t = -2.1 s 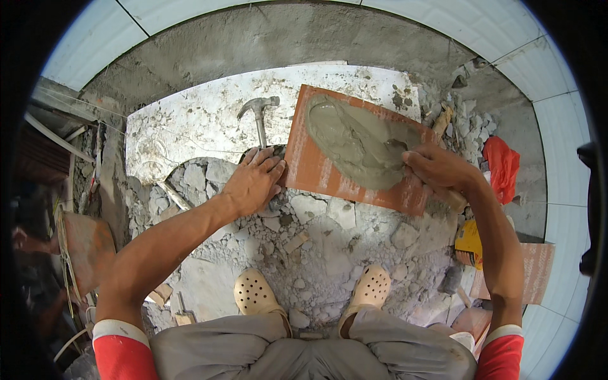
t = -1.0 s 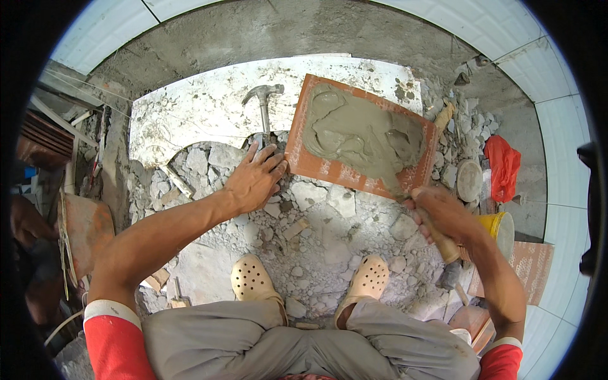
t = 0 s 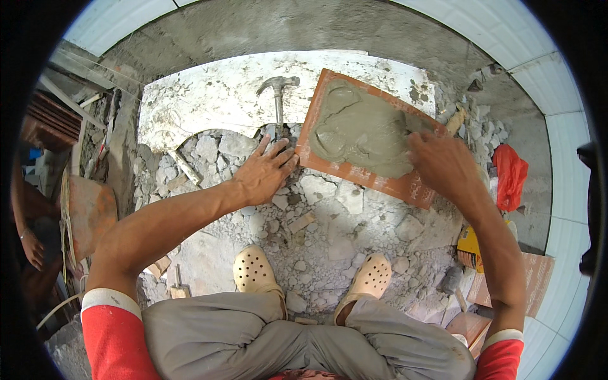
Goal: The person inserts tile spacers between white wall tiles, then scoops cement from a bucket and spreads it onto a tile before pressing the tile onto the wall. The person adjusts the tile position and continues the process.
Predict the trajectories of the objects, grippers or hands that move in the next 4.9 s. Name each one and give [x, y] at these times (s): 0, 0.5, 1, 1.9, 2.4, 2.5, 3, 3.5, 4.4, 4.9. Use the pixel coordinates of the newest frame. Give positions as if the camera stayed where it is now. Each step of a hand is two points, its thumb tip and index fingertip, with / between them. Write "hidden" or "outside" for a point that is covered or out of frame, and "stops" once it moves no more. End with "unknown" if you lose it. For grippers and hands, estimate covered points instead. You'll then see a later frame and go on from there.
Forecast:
wooden-handled trowel: [394, 152] [394, 124] [385, 125] [401, 121] [425, 153] [425, 144] [431, 152] [437, 154] [414, 188] [447, 194]
right hand: [415, 157]/[421, 151] [416, 121]/[409, 111] [409, 117]/[410, 110] [422, 131]/[423, 121] [448, 172]/[451, 165] [444, 165]/[447, 157] [454, 162]/[459, 161] [457, 162]/[461, 164] [432, 215]/[437, 209] [462, 216]/[467, 212]

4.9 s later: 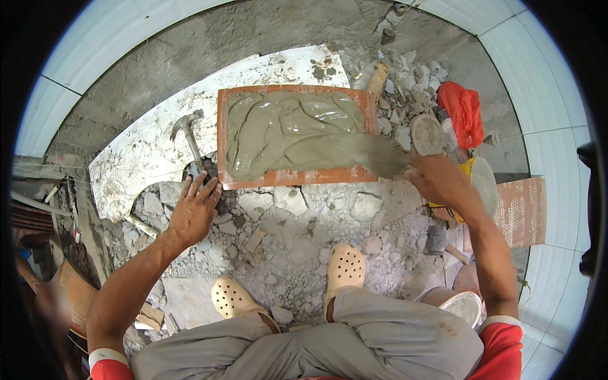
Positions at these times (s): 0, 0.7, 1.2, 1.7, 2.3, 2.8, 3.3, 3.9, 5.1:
wooden-handled trowel: [388, 159] [392, 121] [404, 139] [393, 164] [408, 148] [412, 150] [366, 129] [370, 144] [314, 111]
right hand: [412, 175]/[417, 168] [416, 136]/[421, 130] [427, 139]/[427, 156] [418, 169]/[424, 172] [437, 162]/[437, 150] [441, 161]/[442, 150] [396, 147]/[398, 134] [398, 149]/[401, 159] [338, 121]/[346, 111]

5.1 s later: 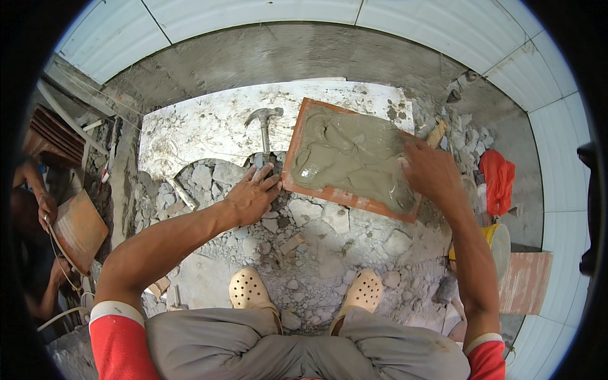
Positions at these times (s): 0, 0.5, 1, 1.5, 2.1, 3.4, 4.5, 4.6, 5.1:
wooden-handled trowel: [385, 147] [360, 130] [366, 142] [359, 162] [356, 189] [392, 181] [399, 189] [390, 201] [417, 202]
right hand: [402, 162]/[410, 155] [381, 141]/[389, 136] [388, 142]/[396, 156] [377, 175]/[388, 172] [375, 192]/[383, 204] [416, 199]/[424, 195] [420, 208]/[428, 203] [408, 216]/[417, 210] [441, 213]/[446, 213]

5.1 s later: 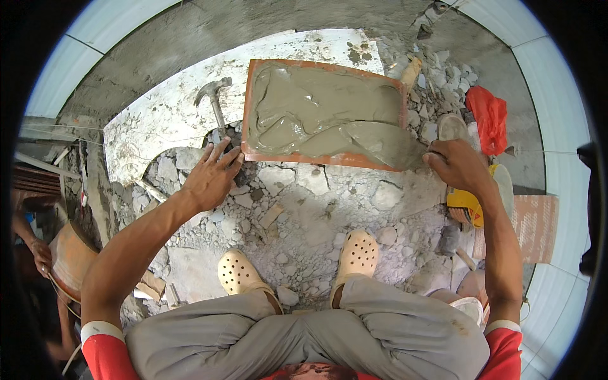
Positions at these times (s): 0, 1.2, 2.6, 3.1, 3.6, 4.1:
wooden-handled trowel: [399, 148] [383, 124] [401, 136] [417, 138] [410, 156] [415, 129]
right hand: [429, 157]/[435, 157] [404, 142]/[410, 138] [420, 153]/[427, 156] [439, 148]/[445, 164] [433, 165]/[435, 177] [438, 153]/[444, 150]

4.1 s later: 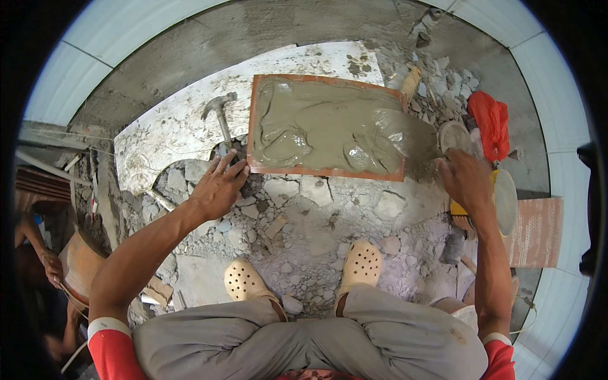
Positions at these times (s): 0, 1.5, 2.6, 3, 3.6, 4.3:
wooden-handled trowel: [416, 140] hidden hidden [155, 128] [81, 271] [86, 256]
left hand: [235, 195]/[246, 169] [243, 202]/[251, 176] [307, 291]/[305, 249] [300, 318]/[288, 289] [288, 322]/[284, 301] [234, 349]/[233, 300]
right hand: [440, 163]/[447, 159] [410, 170]/[416, 162] [407, 127]/[411, 109] [220, 135]/[194, 112] [89, 258]/[95, 255] [125, 228]/[131, 218]

